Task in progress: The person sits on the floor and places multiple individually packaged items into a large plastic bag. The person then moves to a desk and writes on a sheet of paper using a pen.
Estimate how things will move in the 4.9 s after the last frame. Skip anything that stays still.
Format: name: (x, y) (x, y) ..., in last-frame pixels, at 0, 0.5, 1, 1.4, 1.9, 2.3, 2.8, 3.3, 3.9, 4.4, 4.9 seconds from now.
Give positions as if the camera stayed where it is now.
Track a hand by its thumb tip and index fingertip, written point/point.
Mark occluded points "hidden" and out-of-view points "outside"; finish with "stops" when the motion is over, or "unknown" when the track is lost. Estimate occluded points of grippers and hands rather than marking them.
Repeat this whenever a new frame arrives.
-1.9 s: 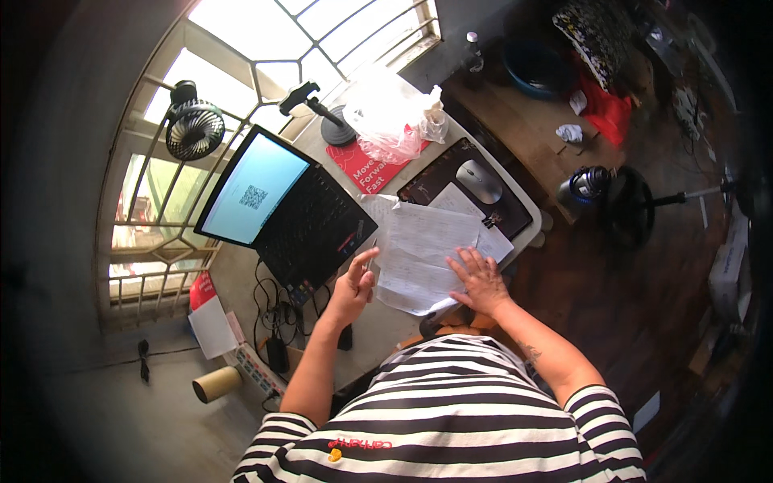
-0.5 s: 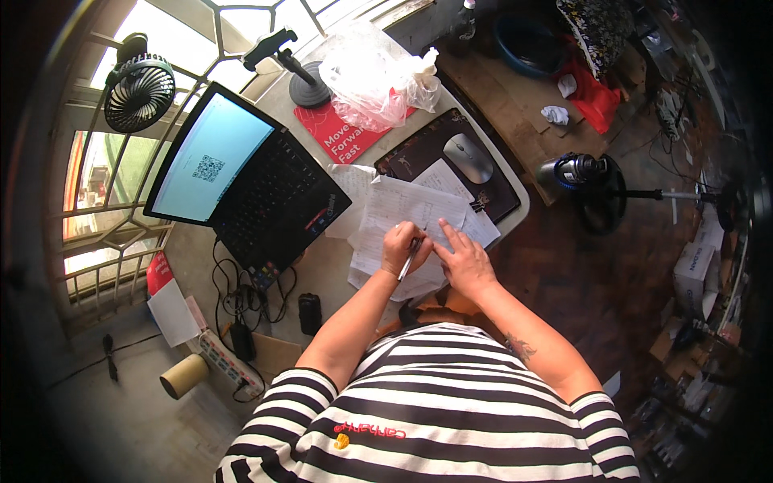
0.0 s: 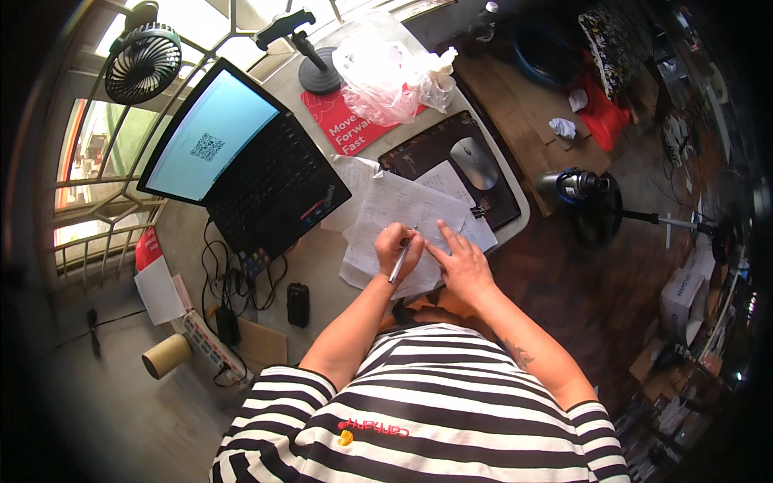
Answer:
silver ballpoint pen: (401, 258) (412, 258) (411, 245) (405, 243) (409, 245) (399, 248) (398, 243) (413, 250) stops
left hand: (416, 235)/(409, 237) (427, 238)/(421, 241) (426, 227)/(420, 226) (422, 221)/(420, 214) (425, 223)/(425, 220) (419, 225)/(418, 222) (422, 219)/(419, 217) (431, 224)/(426, 221) stops
right hand: (447, 269)/(427, 245) (452, 270)/(430, 246) (452, 268)/(427, 244) (444, 263)/(428, 241) (446, 233)/(443, 210) (444, 234)/(441, 212) (442, 234)/(441, 212) (443, 233)/(449, 208) stops

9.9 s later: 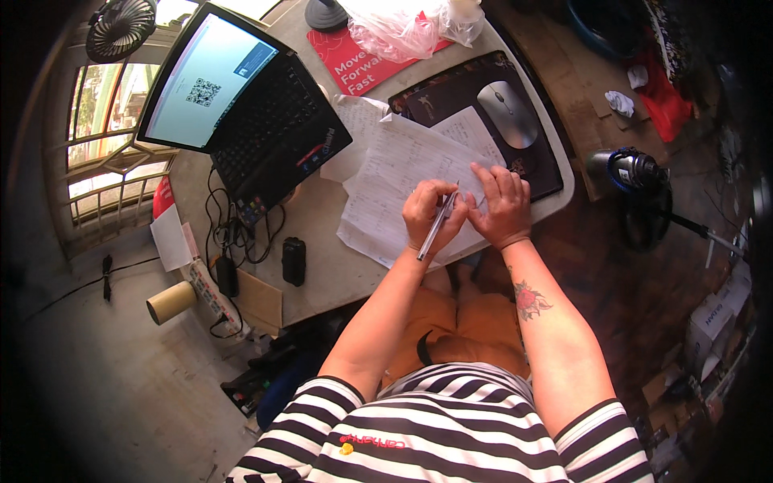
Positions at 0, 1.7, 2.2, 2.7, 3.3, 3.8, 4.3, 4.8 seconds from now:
silver ballpoint pen: (437, 225) (434, 222) (435, 229) (431, 233) (438, 231) (441, 231) (415, 215) (384, 137)
left hand: (456, 195)/(451, 190) (454, 194)/(449, 192) (457, 198)/(451, 197) (451, 199)/(445, 200) (453, 200)/(447, 202) (461, 199)/(452, 204) (438, 184)/(433, 184) (386, 167)/(375, 168)

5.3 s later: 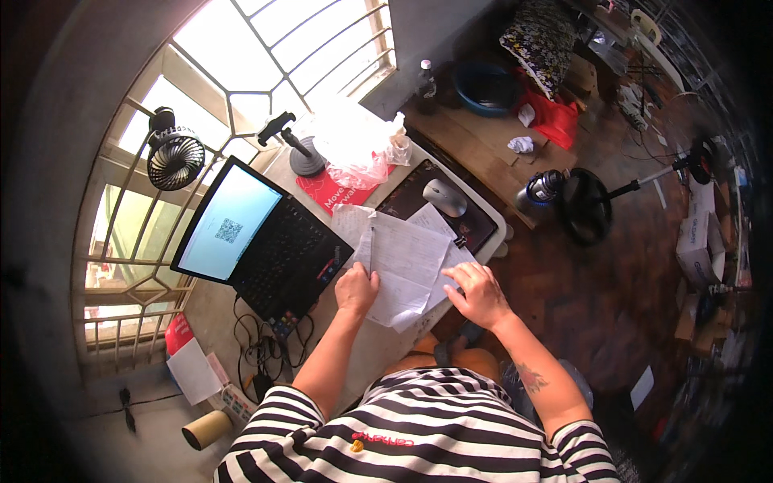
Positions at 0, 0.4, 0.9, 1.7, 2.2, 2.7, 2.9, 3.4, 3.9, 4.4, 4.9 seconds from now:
silver ballpoint pen: (371, 249) (364, 258) (386, 312) (378, 315) (393, 325) (395, 326) (390, 335) (391, 325) (393, 324) (380, 326) (383, 326)
left hand: (376, 273)/(362, 274) (374, 266)/(371, 264) (390, 317)/(394, 308) (389, 317)/(391, 301) (405, 310)/(402, 307) (405, 311)/(401, 312) (401, 318)/(397, 318) (398, 313)/(396, 312) (399, 311)/(402, 305) (384, 318)/(386, 309) (397, 326)/(389, 314)
right hand: (448, 290)/(447, 275) outside outside (418, 315)/(423, 289) (416, 320)/(423, 287) stops

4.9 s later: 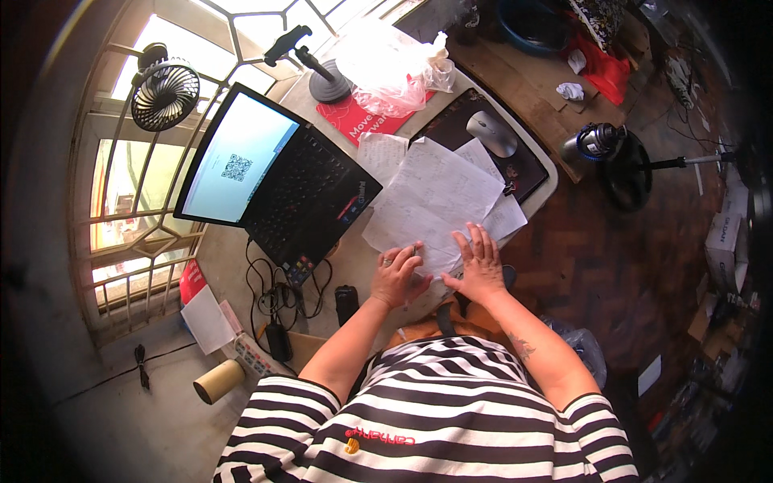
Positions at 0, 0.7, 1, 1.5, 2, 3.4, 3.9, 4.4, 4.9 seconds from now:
silver ballpoint pen: (411, 275) (411, 271) (412, 270) (412, 271) (412, 272) (410, 298) (404, 297) (422, 278) (419, 272)
creased handwritten paper sheet: (432, 205) (432, 205) (432, 205) (432, 205) (432, 205) (432, 205) (443, 199) (443, 179) (447, 177)
left hand: (426, 277)/(419, 262) (429, 279)/(419, 257) (431, 277)/(419, 255) (431, 282)/(418, 256) (432, 281)/(420, 255) (422, 277)/(415, 277) (417, 273)/(412, 271) (436, 260)/(440, 253) (433, 250)/(429, 250)

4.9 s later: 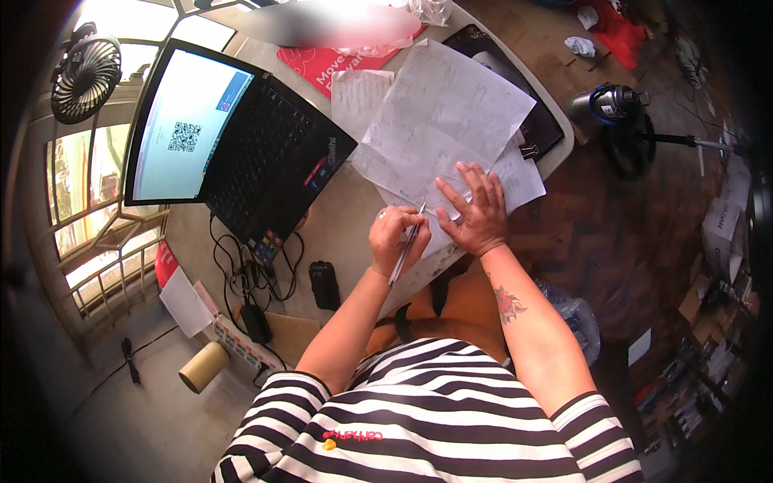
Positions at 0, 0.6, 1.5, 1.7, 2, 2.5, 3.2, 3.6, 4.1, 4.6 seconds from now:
silver ballpoint pen: (406, 246) (404, 243) (403, 245) (414, 253) (414, 250) (414, 249) (417, 246) (418, 251) stops

